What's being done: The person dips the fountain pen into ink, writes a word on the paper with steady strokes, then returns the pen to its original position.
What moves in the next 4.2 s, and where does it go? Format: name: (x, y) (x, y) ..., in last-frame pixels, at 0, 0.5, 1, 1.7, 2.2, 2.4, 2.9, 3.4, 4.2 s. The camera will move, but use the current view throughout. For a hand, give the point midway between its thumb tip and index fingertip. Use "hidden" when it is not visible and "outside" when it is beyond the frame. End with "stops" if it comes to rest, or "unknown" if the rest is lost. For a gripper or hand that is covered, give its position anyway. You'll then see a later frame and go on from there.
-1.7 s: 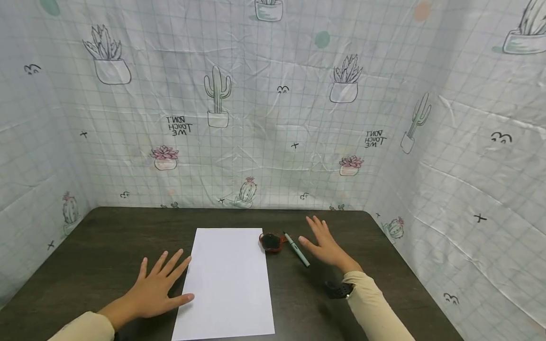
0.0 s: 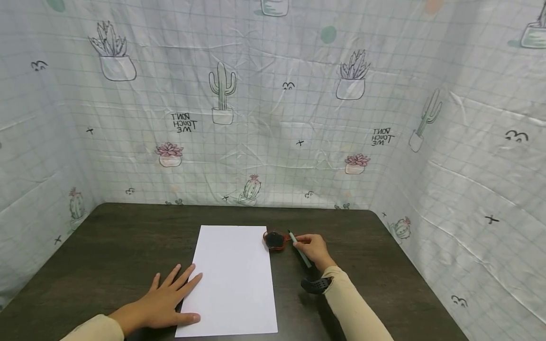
gray-green fountain pen: (300, 249) (300, 248) (300, 243) (298, 240) (302, 232) (304, 232) (303, 234) (299, 231) (291, 230)
right hand: (304, 241) (305, 239) (307, 230) (305, 231) (303, 231) (303, 231) (299, 233) (295, 232) (290, 236)

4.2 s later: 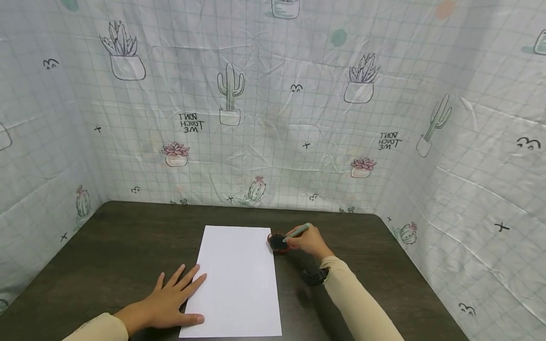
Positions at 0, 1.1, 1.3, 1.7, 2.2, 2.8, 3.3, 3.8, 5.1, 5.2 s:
gray-green fountain pen: (296, 233) (295, 232) (293, 234) (296, 233) (293, 232) (293, 232) (289, 231) (291, 232) (252, 236) (248, 238)
right hand: (295, 239) (295, 239) (294, 240) (296, 239) (294, 238) (293, 238) (291, 237) (292, 239) (251, 243) (249, 245)

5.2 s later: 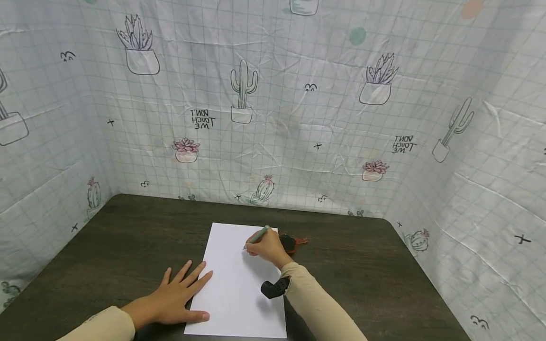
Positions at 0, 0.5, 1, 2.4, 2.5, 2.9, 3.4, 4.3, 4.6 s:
gray-green fountain pen: (256, 238) (250, 238) (246, 238) (255, 237) (256, 237) (259, 238) (266, 238) (271, 239) (271, 238)
right hand: (256, 244) (253, 246) (252, 246) (259, 247) (260, 247) (264, 247) (270, 247) stops

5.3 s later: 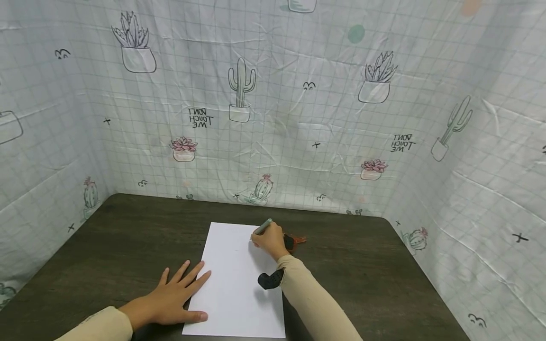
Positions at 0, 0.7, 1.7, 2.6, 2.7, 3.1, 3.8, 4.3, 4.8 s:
gray-green fountain pen: (261, 229) (259, 230) (259, 236) (257, 244) (256, 245) (252, 251) (243, 254) (259, 239) (259, 243)
right hand: (265, 236) (263, 238) (262, 244) (260, 251) (259, 251) (256, 257) (247, 261) (261, 247) (261, 250)

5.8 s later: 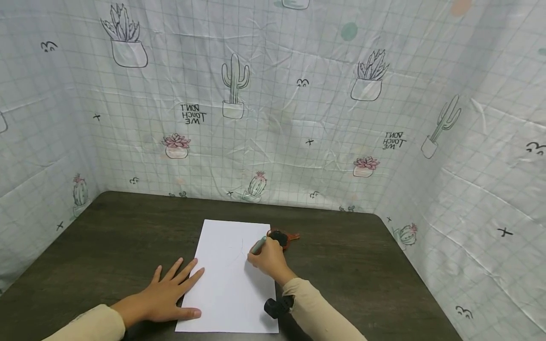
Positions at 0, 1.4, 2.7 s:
gray-green fountain pen: (257, 247) (266, 240) (313, 234)
right hand: (260, 255) (267, 246) (314, 226)

